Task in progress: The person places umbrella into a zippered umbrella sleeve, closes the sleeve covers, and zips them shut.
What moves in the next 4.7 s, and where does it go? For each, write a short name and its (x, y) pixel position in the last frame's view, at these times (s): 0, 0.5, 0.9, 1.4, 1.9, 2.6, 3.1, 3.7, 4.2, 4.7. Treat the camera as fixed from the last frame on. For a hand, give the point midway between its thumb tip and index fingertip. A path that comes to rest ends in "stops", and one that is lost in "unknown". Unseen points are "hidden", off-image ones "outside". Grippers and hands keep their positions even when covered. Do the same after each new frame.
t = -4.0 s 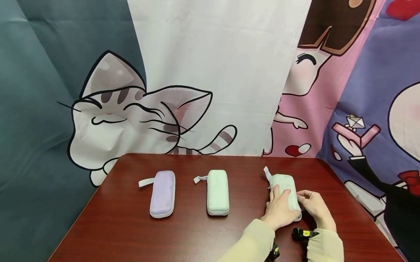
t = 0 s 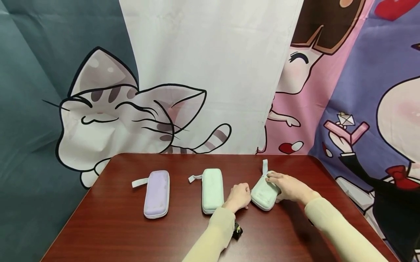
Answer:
right hand: (272, 192) (267, 190) (265, 191) (266, 195) (266, 194) (265, 194) (266, 193) (265, 191) (261, 188) (261, 185)

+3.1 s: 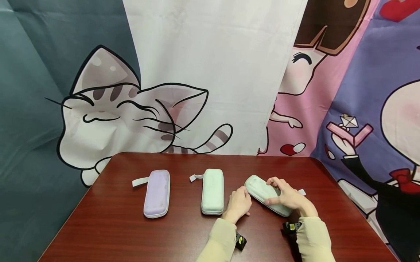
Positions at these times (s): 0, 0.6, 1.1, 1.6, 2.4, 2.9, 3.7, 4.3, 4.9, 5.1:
left hand: (249, 198) (249, 195) (252, 196) (254, 199) (255, 209) (254, 208) (252, 205) (250, 200) stops
right hand: (267, 195) (266, 192) (263, 189) (263, 186) (264, 184) (270, 184) (267, 190) (270, 192) stops

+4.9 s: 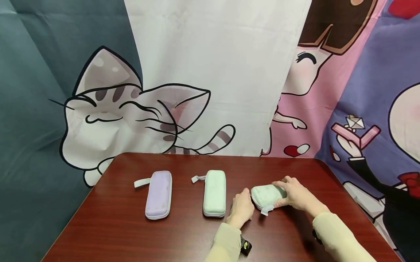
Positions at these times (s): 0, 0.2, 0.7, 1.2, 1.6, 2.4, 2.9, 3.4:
left hand: (251, 201) (251, 201) (250, 202) (251, 201) (251, 201) (253, 189) (255, 190) (257, 186)

